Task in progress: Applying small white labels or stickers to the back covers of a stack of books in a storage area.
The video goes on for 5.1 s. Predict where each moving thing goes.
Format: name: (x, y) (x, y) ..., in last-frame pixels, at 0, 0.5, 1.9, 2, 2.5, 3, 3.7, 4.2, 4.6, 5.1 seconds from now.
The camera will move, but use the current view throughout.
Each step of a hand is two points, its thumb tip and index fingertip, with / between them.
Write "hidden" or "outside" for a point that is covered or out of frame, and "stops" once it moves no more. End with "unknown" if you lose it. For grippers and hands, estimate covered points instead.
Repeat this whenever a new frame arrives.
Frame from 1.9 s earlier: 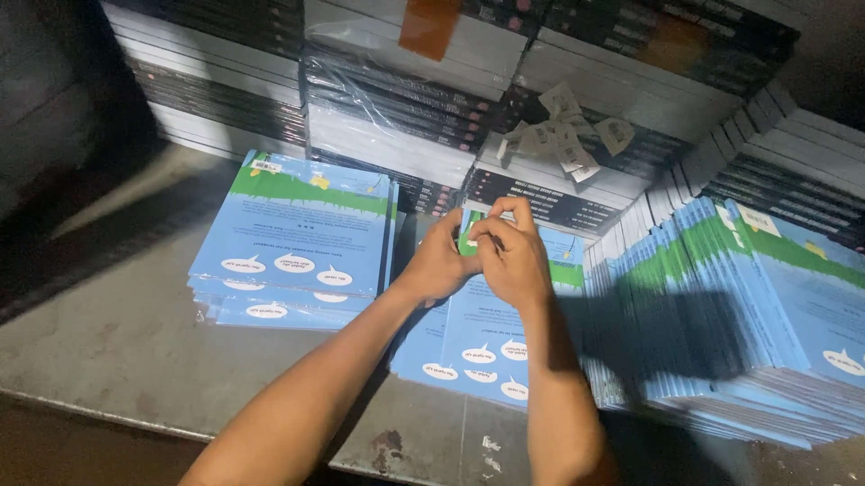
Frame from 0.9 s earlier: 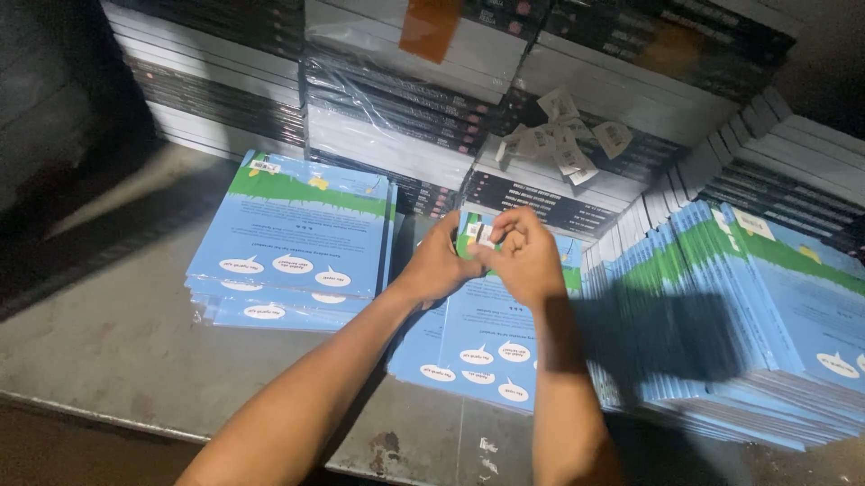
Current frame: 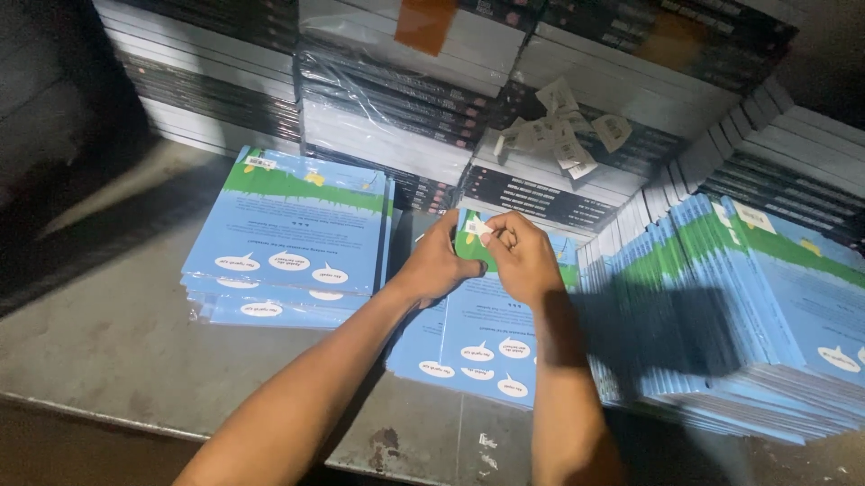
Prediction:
small thin metal blade: (506, 238) hidden (518, 242) (514, 241) (547, 230) (529, 228) (523, 227) (531, 226) hidden hidden
left hand: (482, 268)/(480, 231) (479, 266)/(476, 230) (484, 264)/(479, 229) (482, 265)/(479, 228) (483, 263)/(480, 229) (483, 265)/(479, 232) (484, 265)/(478, 230) (484, 259)/(480, 225) (486, 256)/(478, 228) (483, 250)/(480, 226)
right hand: (487, 236)/(486, 232) (489, 237)/(490, 235) (491, 251)/(490, 237) (494, 240)/(491, 236) (516, 223)/(511, 237) (488, 241)/(487, 242) (488, 237)/(493, 235) (491, 236)/(494, 223) (485, 233)/(481, 233) (498, 231)/(482, 210)

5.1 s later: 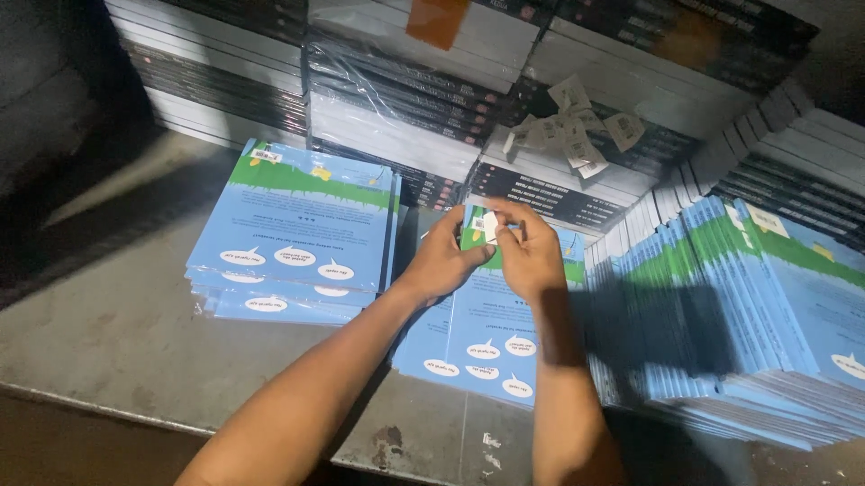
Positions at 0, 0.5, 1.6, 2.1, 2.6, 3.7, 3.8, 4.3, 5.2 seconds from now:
blue book with green stripe: (515, 302) (514, 303) (510, 303) (478, 273) (323, 224) (298, 214) stops
small white barcode sticker: (489, 227) (486, 229) (517, 222) (555, 153) (569, 98) hidden hidden hidden hidden
blue book with green stripe: (430, 335) (430, 335) (430, 335) (430, 335) (430, 335) (478, 327) (478, 324) (476, 321) (496, 305)
small thin metal blade: hidden hidden (544, 217) (588, 152) hidden (534, 205) (523, 227) (502, 234) (506, 227)
left hand: (489, 246)/(486, 223) (492, 248)/(486, 222) (494, 225)/(488, 220) (445, 174)/(449, 193) (297, 140)/(285, 133) (454, 281)/(446, 249) (449, 264)/(454, 238) (441, 284)/(444, 223) (480, 236)/(473, 227)
right hand: (504, 228)/(488, 206) (493, 230)/(483, 224) (522, 215)/(531, 205) (562, 139)/(572, 135) (573, 130)/(574, 140) (515, 200)/(528, 205) (526, 216)/(513, 234) (505, 240)/(494, 234) (502, 229)/(492, 219)

